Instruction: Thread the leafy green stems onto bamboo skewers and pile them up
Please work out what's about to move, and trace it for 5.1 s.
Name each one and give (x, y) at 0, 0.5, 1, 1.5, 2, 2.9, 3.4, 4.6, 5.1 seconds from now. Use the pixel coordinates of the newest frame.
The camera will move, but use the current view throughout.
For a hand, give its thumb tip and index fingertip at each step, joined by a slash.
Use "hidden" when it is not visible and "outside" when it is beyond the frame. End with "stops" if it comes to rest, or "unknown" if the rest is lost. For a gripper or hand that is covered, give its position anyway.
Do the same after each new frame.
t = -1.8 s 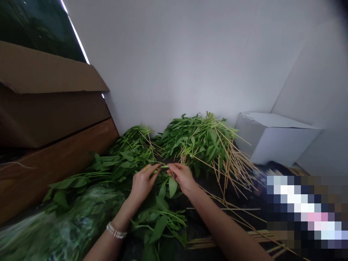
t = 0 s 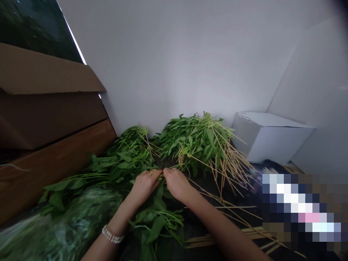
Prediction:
bunch of leafy green sprigs: (153, 183) (150, 182) (137, 183) (140, 188) (140, 189) (138, 191) (139, 188) (149, 181) (142, 180)
bamboo skewer threaded with greens: (188, 154) (188, 154) (188, 155) (189, 150) (195, 115) hidden hidden hidden hidden
leafy green stem: hidden hidden hidden hidden hidden (167, 171) (160, 158) (159, 172) (156, 170)
left hand: (158, 179)/(163, 175) (154, 172)/(158, 173) (136, 159)/(136, 161) (137, 160)/(137, 161) (139, 162)/(139, 162) (138, 162)/(138, 165) (143, 164)/(144, 162) (158, 174)/(161, 173) (148, 170)/(151, 171)
right hand: (170, 176)/(165, 177) (162, 172)/(159, 179) (183, 157)/(182, 156) (204, 161)/(204, 165) (201, 118)/(199, 124) (179, 168)/(176, 168) (175, 158)/(174, 156) (161, 173)/(161, 172) (160, 170)/(158, 173)

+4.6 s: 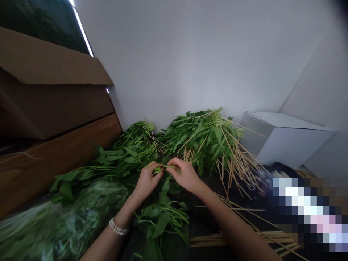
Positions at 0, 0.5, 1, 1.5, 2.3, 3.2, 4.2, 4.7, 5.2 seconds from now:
bunch of leafy green sprigs: (156, 176) (148, 174) (138, 171) (159, 178) (137, 172) (157, 178) (142, 179) (141, 179) (151, 176)
leafy green stem: (165, 167) (162, 166) (168, 160) (169, 172) (168, 165) (169, 171) hidden hidden hidden
leafy green stem: hidden hidden hidden hidden hidden hidden (167, 158) (168, 150) (166, 166)
left hand: (164, 170)/(167, 169) (155, 166)/(157, 167) (138, 158)/(142, 159) (165, 172)/(167, 168) (141, 159)/(146, 159) (166, 171)/(168, 167) (146, 157)/(145, 164) (150, 159)/(148, 158) (158, 169)/(162, 162)
right hand: (168, 169)/(167, 168) (167, 166)/(164, 169) (178, 161)/(177, 166) (171, 168)/(171, 173) (176, 168)/(178, 174) (172, 165)/(171, 174) (183, 164)/(179, 163) (179, 160)/(179, 166) (173, 167)/(171, 166)

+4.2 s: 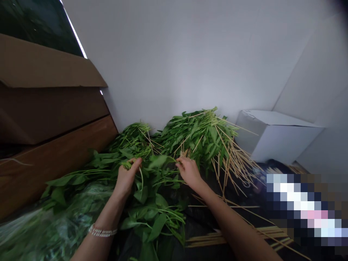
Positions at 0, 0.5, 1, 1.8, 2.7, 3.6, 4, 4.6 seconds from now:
bunch of leafy green sprigs: (137, 181) (136, 181) (147, 178) (140, 174) (148, 176) (150, 177) (144, 174) (144, 175)
leafy green stem: (163, 159) (163, 151) (162, 167) (160, 163) (163, 166) stops
left hand: (141, 159)/(140, 166) (145, 161)/(143, 160) (154, 170)/(157, 163) (143, 165)/(146, 165) (154, 169)/(157, 164) (155, 171)/(157, 170) (151, 168)/(152, 170) (151, 166)/(153, 167)
right hand: (179, 164)/(175, 164) (175, 161)/(175, 166) (169, 168)/(167, 167) (173, 162)/(174, 165) (171, 167)/(171, 170) (171, 166)/(169, 165) (169, 167)/(168, 169) (171, 165)/(172, 169)

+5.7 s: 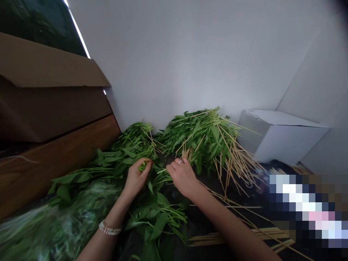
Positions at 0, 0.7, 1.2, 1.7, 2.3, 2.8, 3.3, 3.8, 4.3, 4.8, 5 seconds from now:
bunch of leafy green sprigs: (144, 172) (156, 178) (137, 171) (137, 169) (147, 175) (150, 175) (151, 175) (131, 169) (153, 176) (149, 174) (134, 170)
leafy green stem: hidden hidden hidden (170, 171) (163, 158) (162, 165) (163, 166) (162, 165) (165, 167) (161, 167) (161, 167)
left hand: (150, 163)/(152, 165) (161, 176)/(163, 176) (143, 160)/(145, 163) (147, 162)/(145, 161) (155, 167)/(157, 163) (157, 168)/(158, 165) (154, 169)/(156, 165) (136, 159)/(140, 160) (160, 170)/(162, 165) (156, 169)/(158, 168) (139, 162)/(143, 162)
right hand: (170, 169)/(170, 172) (166, 174)/(166, 177) (168, 185)/(166, 187) (183, 170)/(182, 173) (176, 163)/(175, 164) (169, 168)/(169, 170) (170, 164)/(172, 167) (173, 163)/(177, 167) (169, 168)/(172, 170) (167, 169)/(169, 173) (170, 167)/(170, 172)

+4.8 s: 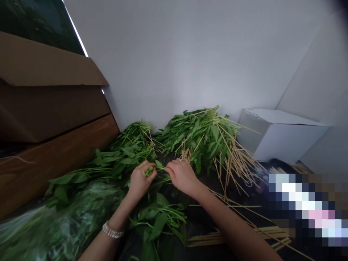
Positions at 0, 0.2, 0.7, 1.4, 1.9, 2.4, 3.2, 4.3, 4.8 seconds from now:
bunch of leafy green sprigs: (148, 173) (133, 169) (153, 178) (156, 180) (136, 171) (137, 171) (146, 176) (133, 170) (140, 170)
leafy green stem: hidden hidden hidden hidden hidden (167, 176) (157, 156) (165, 167) (166, 163)
left hand: (155, 169)/(158, 168) (138, 162)/(142, 162) (162, 172)/(164, 167) (162, 175)/(163, 174) (142, 159)/(145, 160) (143, 162)/(142, 156) (152, 167)/(155, 162) (138, 162)/(142, 163) (145, 163)/(147, 163)
right hand: (167, 169)/(168, 173) (169, 167)/(170, 171) (171, 169)/(171, 173) (166, 175)/(166, 176) (167, 179)/(164, 178) (184, 174)/(182, 176) (177, 166)/(174, 166) (174, 168)/(172, 170) (178, 165)/(175, 169)

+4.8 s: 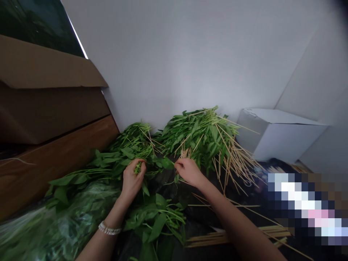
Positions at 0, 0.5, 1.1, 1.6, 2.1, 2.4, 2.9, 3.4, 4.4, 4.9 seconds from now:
bunch of leafy green sprigs: (139, 171) (148, 176) (153, 179) (152, 179) (136, 172) (146, 177) (155, 182) (157, 183) (167, 193) (160, 206)
leafy green stem: (165, 164) (163, 167) (164, 169) (161, 172) (168, 161) (168, 162) (164, 171) (164, 173) hidden hidden
left hand: (144, 164)/(146, 163) (157, 169)/(157, 164) (156, 175)/(160, 169) (158, 174)/(160, 171) (141, 161)/(144, 161) (155, 169)/(156, 167) (161, 174)/(165, 170) (161, 175)/(163, 171) (174, 199)/(177, 185) (173, 192)/(173, 191)
right hand: (177, 165)/(174, 170) (171, 168)/(171, 170) (168, 170)/(166, 167) (166, 171)/(167, 175) (171, 160)/(171, 166) (169, 161)/(170, 168) (162, 170)/(164, 178) (162, 170)/(164, 178) (176, 152)/(175, 158) (157, 189)/(160, 201)

